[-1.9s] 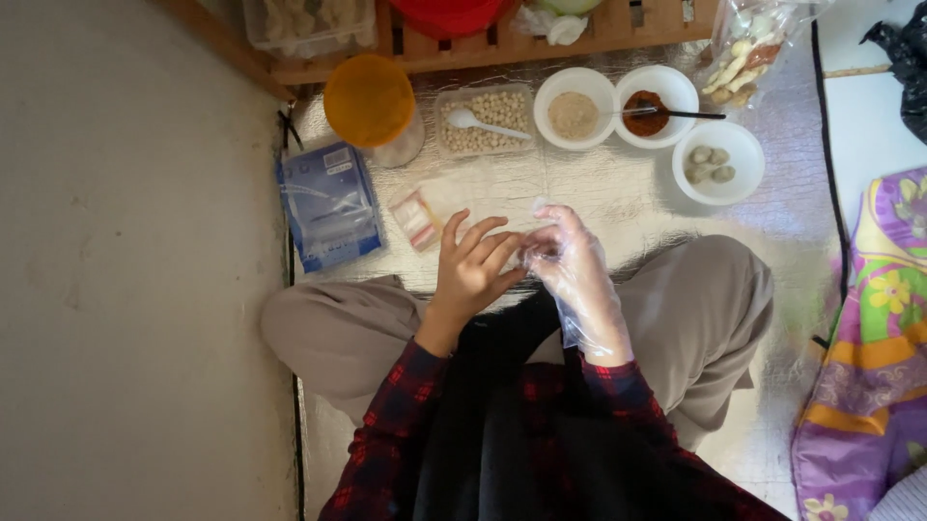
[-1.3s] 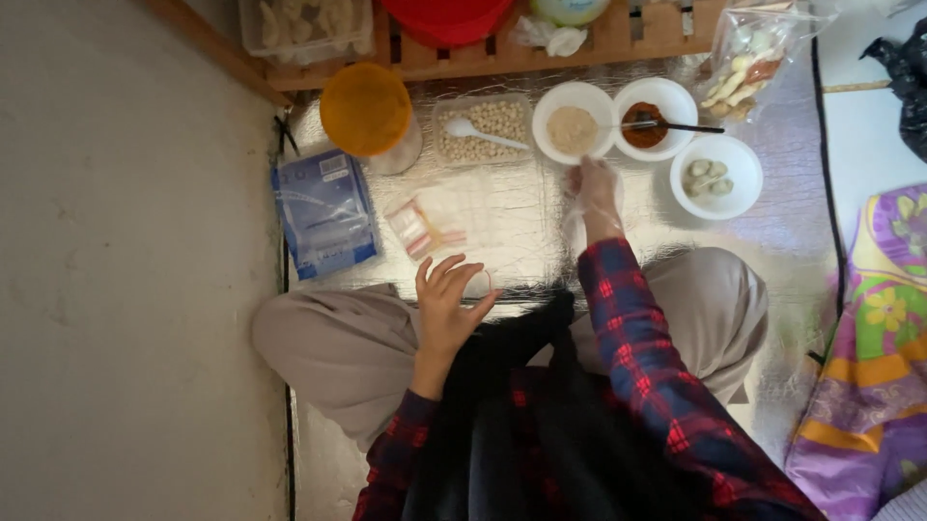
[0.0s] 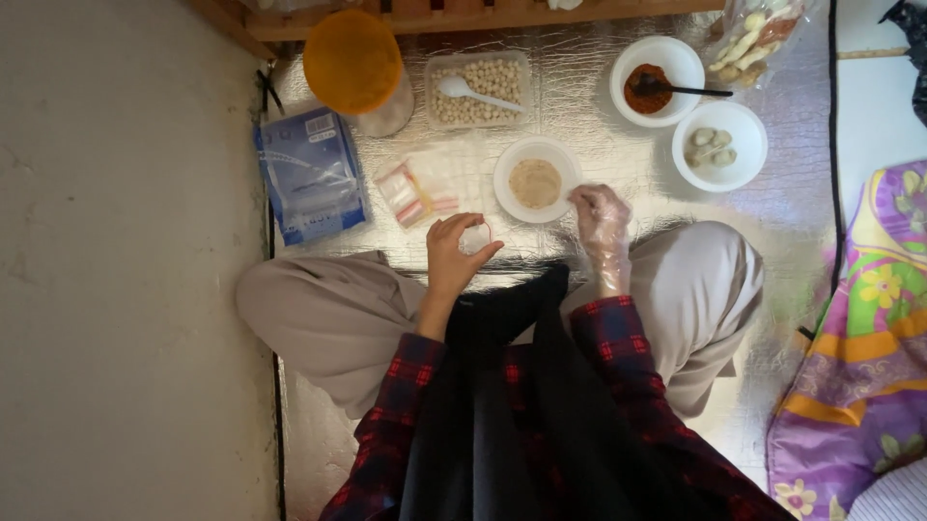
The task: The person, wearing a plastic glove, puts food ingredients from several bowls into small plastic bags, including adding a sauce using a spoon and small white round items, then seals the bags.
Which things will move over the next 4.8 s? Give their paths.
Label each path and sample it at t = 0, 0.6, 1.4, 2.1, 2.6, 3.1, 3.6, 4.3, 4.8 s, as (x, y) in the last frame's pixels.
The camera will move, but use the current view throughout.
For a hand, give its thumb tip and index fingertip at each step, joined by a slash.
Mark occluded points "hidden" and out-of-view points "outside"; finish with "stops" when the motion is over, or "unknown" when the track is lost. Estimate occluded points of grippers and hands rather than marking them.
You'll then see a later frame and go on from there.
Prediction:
small clear zip bag for beige powder: (474, 237) (482, 229) (485, 218) (481, 217) (479, 216) (477, 216) (477, 215) (476, 211) (484, 203)
left hand: (502, 245)/(482, 221) (507, 239)/(488, 211) (511, 222)/(491, 200) (509, 221)/(487, 200) (507, 221)/(486, 199) (505, 220)/(484, 198) (503, 220)/(483, 199) (502, 217)/(482, 194) (507, 210)/(490, 183)
right hand: (569, 195)/(569, 194) (575, 184)/(574, 183) (588, 197)/(585, 198) (584, 197)/(585, 201) (587, 195)/(587, 202) (581, 196)/(586, 198) (585, 187)/(589, 194) stops

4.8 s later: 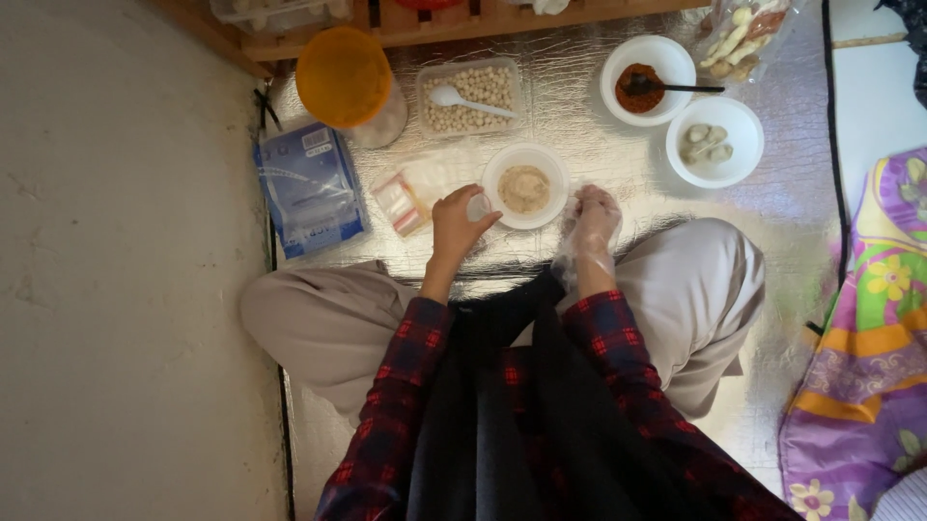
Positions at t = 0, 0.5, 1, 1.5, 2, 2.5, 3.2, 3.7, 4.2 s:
small clear zip bag for beige powder: (478, 208) (497, 195) (516, 195) (525, 195) (518, 189) (477, 197) (467, 207) stops
left hand: (501, 215)/(483, 189) (515, 206)/(501, 178) (525, 210)/(517, 179) (537, 205)/(527, 172) (532, 196)/(517, 168) (498, 197)/(475, 174) (490, 207)/(466, 185) stops
right hand: (578, 194)/(582, 192) (585, 186)/(587, 190) (565, 183)/(560, 187) (552, 190)/(555, 187) (561, 198)/(561, 195) (578, 187)/(577, 183) (574, 200)/(582, 197) (588, 194)/(588, 194) (569, 190)/(567, 189)

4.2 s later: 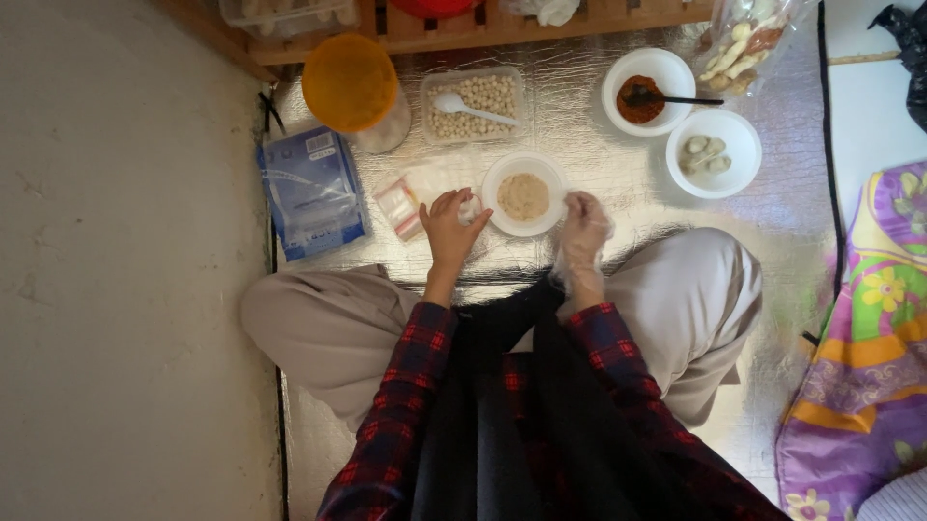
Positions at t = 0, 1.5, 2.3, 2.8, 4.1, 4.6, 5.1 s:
small clear zip bag for beige powder: (469, 210) (503, 195) (517, 193) (490, 186) (500, 196) (511, 196) (515, 198)
left hand: (492, 212)/(470, 190) (517, 210)/(506, 180) (531, 198)/(514, 170) (509, 185)/(491, 161) (510, 207)/(499, 176) (520, 211)/(510, 179) (522, 211)/(511, 181)
right hand: (569, 194)/(567, 194) (597, 193)/(591, 191) (552, 204)/(555, 203) (565, 200)/(566, 194) (597, 191)/(594, 191) (579, 194)/(578, 192) (561, 205)/(565, 203)

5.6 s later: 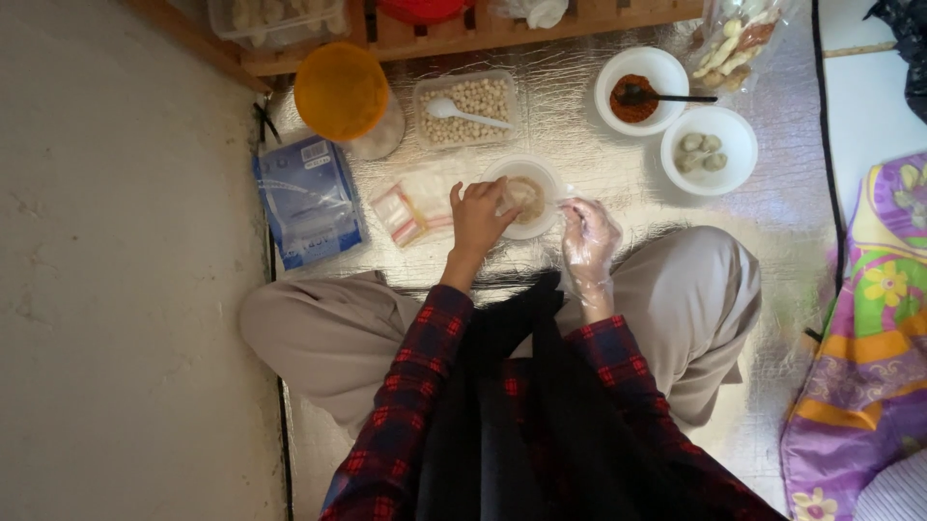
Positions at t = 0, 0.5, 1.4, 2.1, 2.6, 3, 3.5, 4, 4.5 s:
white bowl of beige powder: (521, 198) (521, 198) (526, 192) (550, 106) stops
small clear zip bag for beige powder: (508, 198) (493, 198) (465, 188) (489, 191) (497, 194) (502, 176) (493, 202) (487, 202) (488, 192)
left hand: (519, 210)/(505, 180) (508, 206)/(491, 179) (486, 190)/(465, 167) (515, 199)/(490, 162) (512, 188)/(487, 166) (489, 206)/(480, 177) (490, 209)/(490, 197) (489, 207)/(479, 192) (475, 201)/(478, 201)
right hand: (559, 203)/(559, 203) (590, 196)/(587, 197) (550, 220)/(552, 227) (568, 160)/(572, 158) (508, 197)/(511, 191) (519, 186)/(517, 188) (514, 201)/(510, 203) (517, 201)/(514, 207) (508, 200)/(507, 198)

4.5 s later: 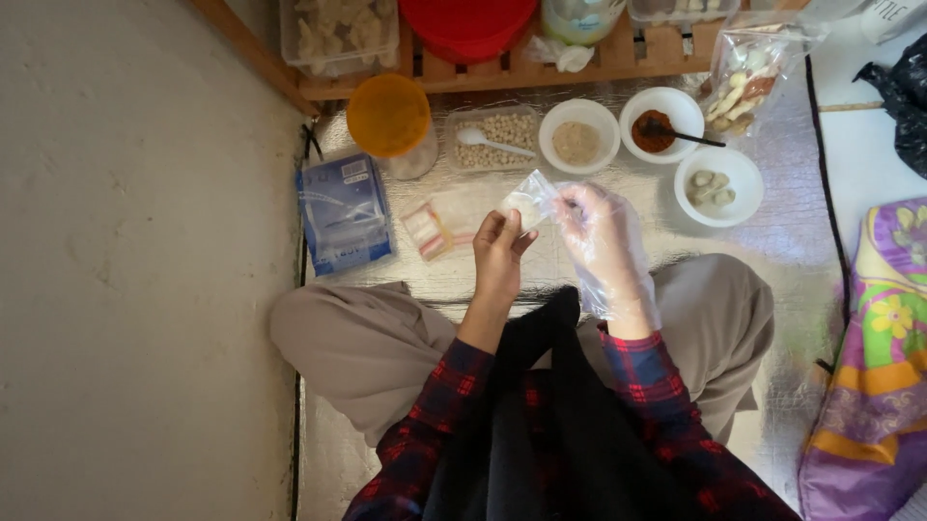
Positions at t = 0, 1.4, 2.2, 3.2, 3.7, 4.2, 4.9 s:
small clear zip bag for beige powder: (529, 201) (536, 241) (539, 247) (524, 250) (534, 252) (536, 248) (554, 262)
left hand: (512, 213)/(514, 214) (530, 234)/(529, 233) (528, 240)/(538, 244) (526, 241)/(525, 246) (533, 256)/(525, 233) (532, 260)/(529, 248) (526, 276)/(518, 266)
right hand: (553, 203)/(552, 202) (555, 237)/(555, 235) (548, 247)/(552, 252) (537, 243)/(538, 246) (543, 252)/(546, 254) (564, 243)/(568, 260) (545, 256)/(547, 257)

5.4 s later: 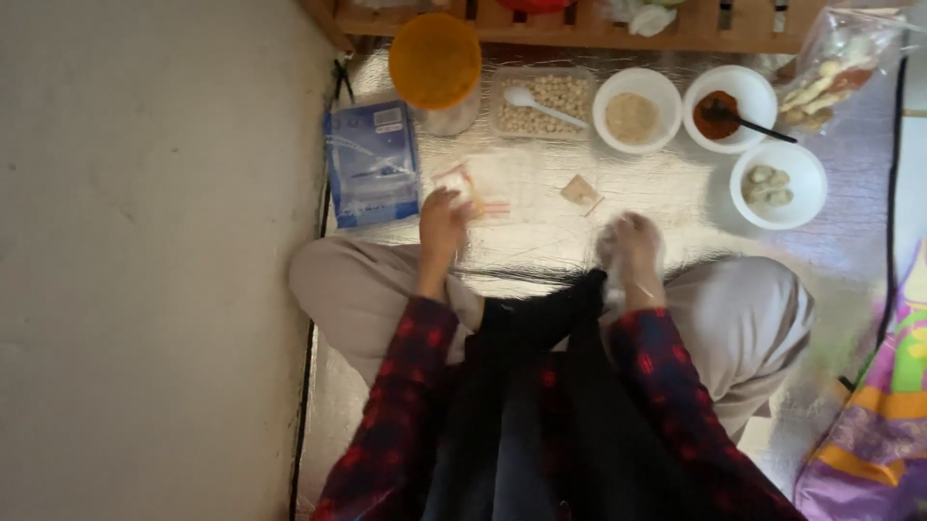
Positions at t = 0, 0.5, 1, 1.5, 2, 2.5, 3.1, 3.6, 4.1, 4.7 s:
bundle of red-striped zip bags: (456, 188) (481, 206) (496, 212) (457, 169) (450, 178) stops
small empty clear zip bag: hidden hidden hidden hidden hidden (535, 241) (531, 260) (533, 261) (538, 266) (543, 265)
left hand: (469, 200)/(461, 190) (467, 205)/(457, 195) (480, 213)/(475, 202) (448, 190)/(447, 191) (464, 216)/(456, 215) (524, 238)/(517, 210) (539, 242)/(534, 236) (539, 244)/(535, 239) (539, 250)/(540, 247) (549, 253)/(533, 249)
right hand: (617, 222)/(622, 218) (615, 234)/(614, 228) (597, 233)/(596, 224) (597, 231)/(597, 222) (562, 224)/(552, 223) (537, 230)/(536, 232) (529, 261)/(530, 255) (533, 260)/(534, 254) (540, 266)/(541, 260) (546, 261)/(553, 253)

